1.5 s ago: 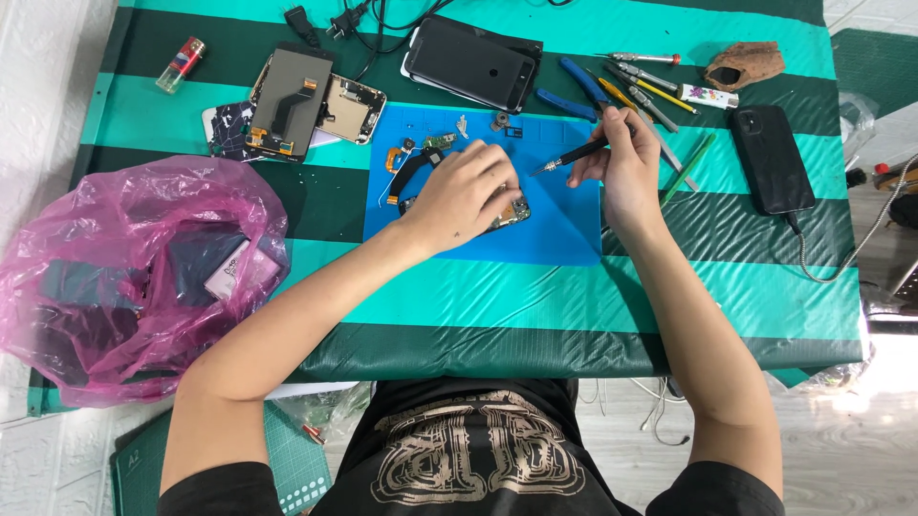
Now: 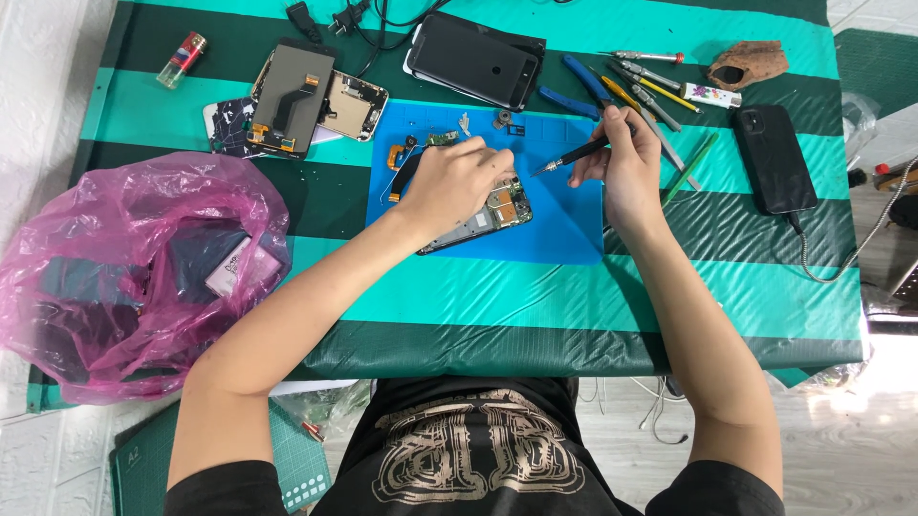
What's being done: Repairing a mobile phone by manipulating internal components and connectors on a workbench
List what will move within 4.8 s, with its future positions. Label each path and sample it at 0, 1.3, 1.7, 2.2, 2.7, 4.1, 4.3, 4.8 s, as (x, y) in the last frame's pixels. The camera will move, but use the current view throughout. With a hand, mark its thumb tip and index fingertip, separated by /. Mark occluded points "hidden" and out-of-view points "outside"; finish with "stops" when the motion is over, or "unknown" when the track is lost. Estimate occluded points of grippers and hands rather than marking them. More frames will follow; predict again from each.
black precision screwdriver: (578, 152) (587, 148) (581, 162) (578, 159) (547, 181) stops
left hand: (511, 170)/(509, 166) (466, 136)/(471, 139) (488, 168)/(487, 170) (511, 229)/(504, 188) (513, 226)/(510, 190) stops
right hand: (614, 113)/(596, 134) (622, 107)/(602, 132) (602, 113)/(592, 142) (612, 128)/(592, 138) (546, 166)/(546, 177) stops

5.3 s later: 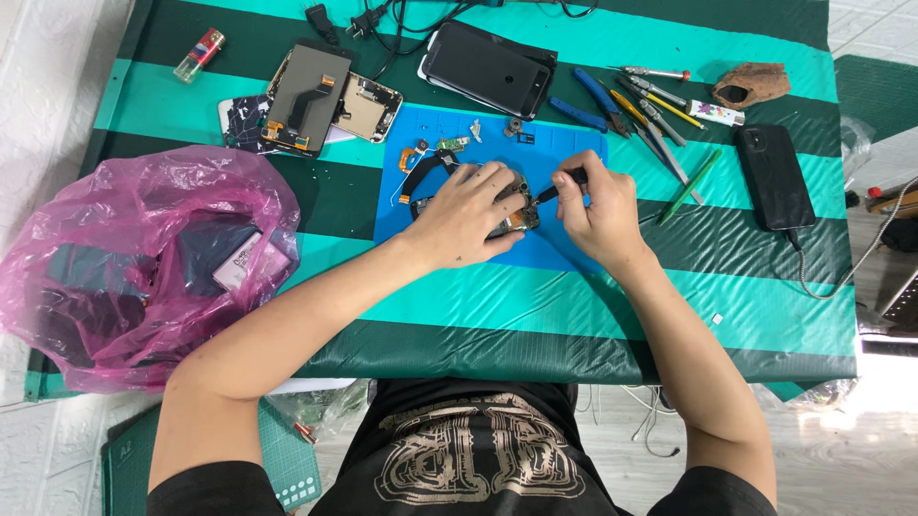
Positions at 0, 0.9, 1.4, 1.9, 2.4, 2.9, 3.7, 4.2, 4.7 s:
black precision screwdriver: (556, 188) (553, 171) (544, 178) (541, 187) (547, 182) (539, 190) stops
right hand: (559, 172)/(556, 183) (532, 160)/(540, 173) (530, 171)/(527, 161) (530, 189)/(505, 167) (530, 171)/(516, 162) (514, 189)/(505, 171) (533, 180)/(514, 160) (516, 180)/(506, 162) (530, 174)/(507, 159)

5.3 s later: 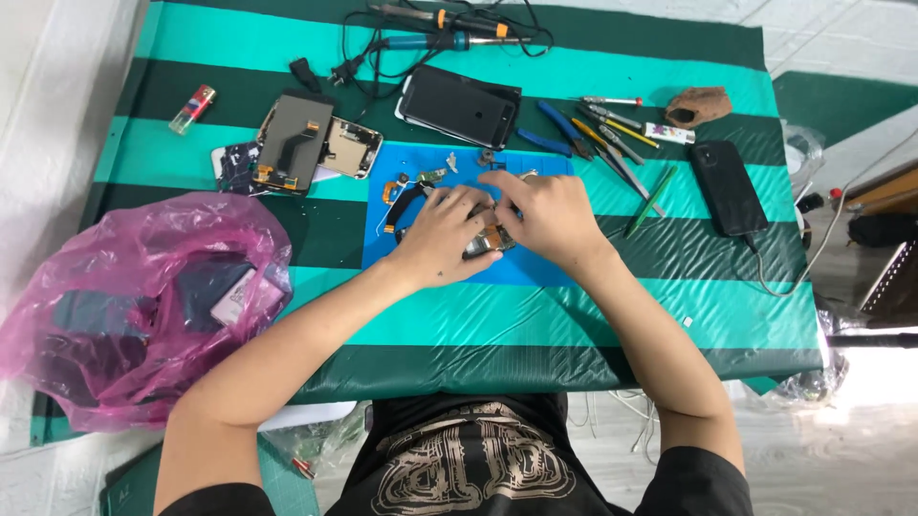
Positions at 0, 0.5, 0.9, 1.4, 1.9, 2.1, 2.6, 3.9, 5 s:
right hand: (505, 197)/(485, 181) (503, 190)/(482, 174) (504, 189)/(484, 176) (504, 194)/(494, 187) (505, 195)/(496, 191) (504, 198)/(494, 193) (497, 204)/(486, 184) (506, 203)/(489, 187) (510, 210)/(502, 190)

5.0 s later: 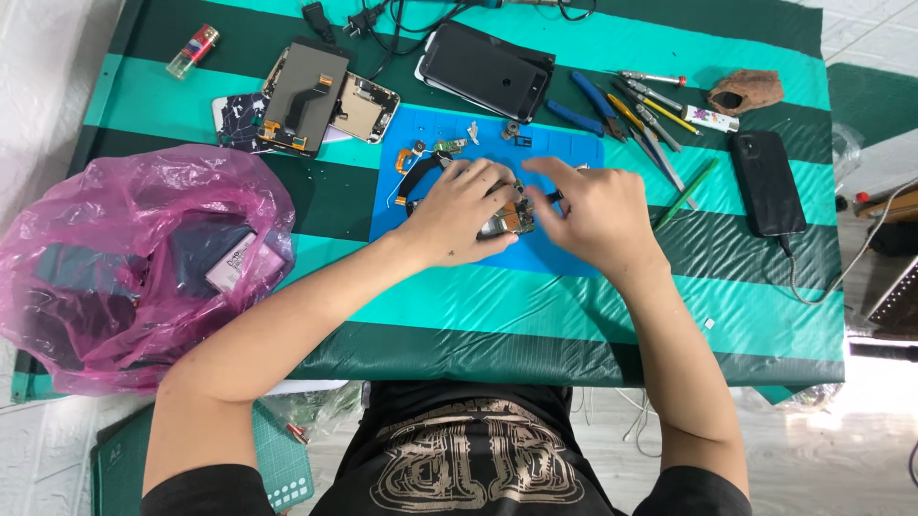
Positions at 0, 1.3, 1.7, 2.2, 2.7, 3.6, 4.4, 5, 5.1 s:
black precision screwdriver: (558, 196) (567, 185) (590, 164) (586, 165) (586, 167) (573, 191) (569, 193) (568, 196) (565, 199)
left hand: (514, 232)/(508, 201) (515, 215)/(506, 215) (467, 146)/(461, 143) (433, 118)/(430, 125) (440, 125)/(437, 125) (500, 183)/(496, 175) (514, 230)/(513, 202) stops
right hand: (535, 192)/(528, 169) (558, 167)/(547, 153) (585, 137)/(581, 130) (581, 141)/(577, 134) (579, 141)/(574, 136) (562, 174)/(548, 156) (558, 182)/(541, 163) (554, 184)/(535, 165) (549, 186)/(532, 168)

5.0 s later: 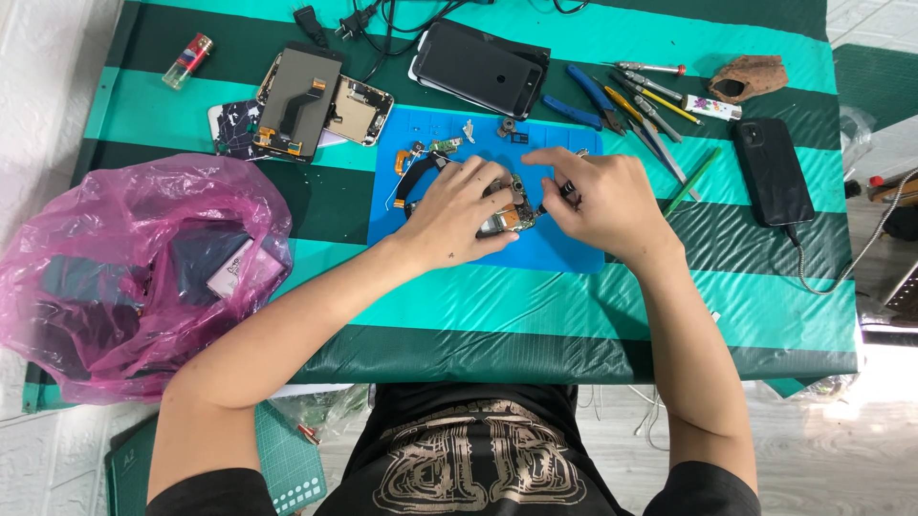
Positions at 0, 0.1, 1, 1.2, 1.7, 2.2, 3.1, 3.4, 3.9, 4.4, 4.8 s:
left hand: (511, 230)/(508, 203) (513, 231)/(506, 203) (504, 236)/(496, 164) (502, 234)/(497, 164) (502, 236)/(498, 169) (502, 237)/(499, 176) (503, 236)/(496, 182) (502, 234)/(495, 183) (503, 234)/(496, 184) (516, 240)/(507, 205) (521, 230)/(510, 227)
right hand: (550, 180)/(530, 162) (544, 183)/(527, 165) (529, 210)/(515, 152) (541, 214)/(509, 155) (544, 187)/(532, 148) (536, 211)/(518, 150) (535, 206)/(522, 156) (543, 216)/(516, 166) (546, 194)/(530, 164) (566, 183)/(553, 154) (553, 188)/(541, 158)

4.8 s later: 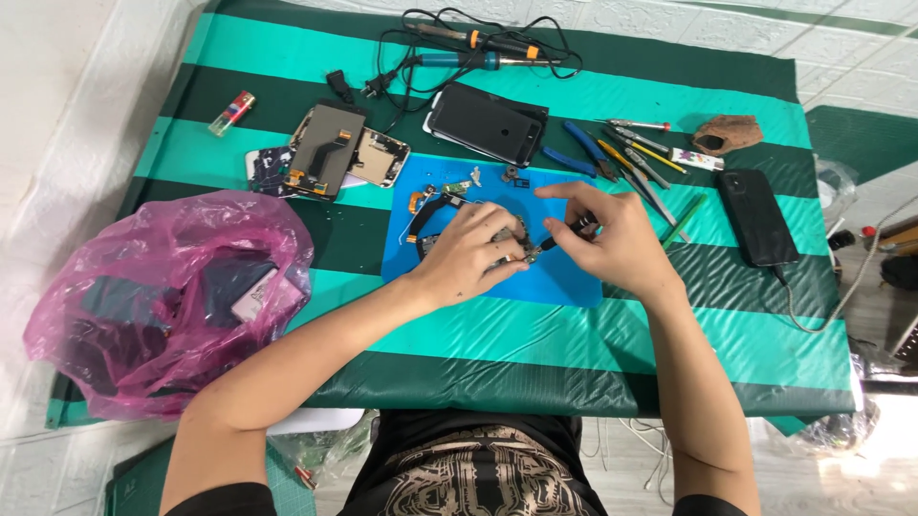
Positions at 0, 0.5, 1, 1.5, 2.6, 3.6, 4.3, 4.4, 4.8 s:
black precision screwdriver: (568, 232) (586, 206) (583, 209) (578, 210) (561, 196) (553, 199) stops
left hand: (523, 262)/(513, 260) (453, 172)/(449, 179) (452, 173)/(450, 174) (468, 178)/(462, 179) (508, 285)/(514, 229) (509, 286)/(512, 233) (511, 286)/(506, 235) stops
right hand: (552, 224)/(540, 197) (580, 187)/(573, 167) (578, 191)/(572, 169) (570, 198)/(567, 180) (551, 202)/(546, 157) (547, 204)/(538, 165) stops

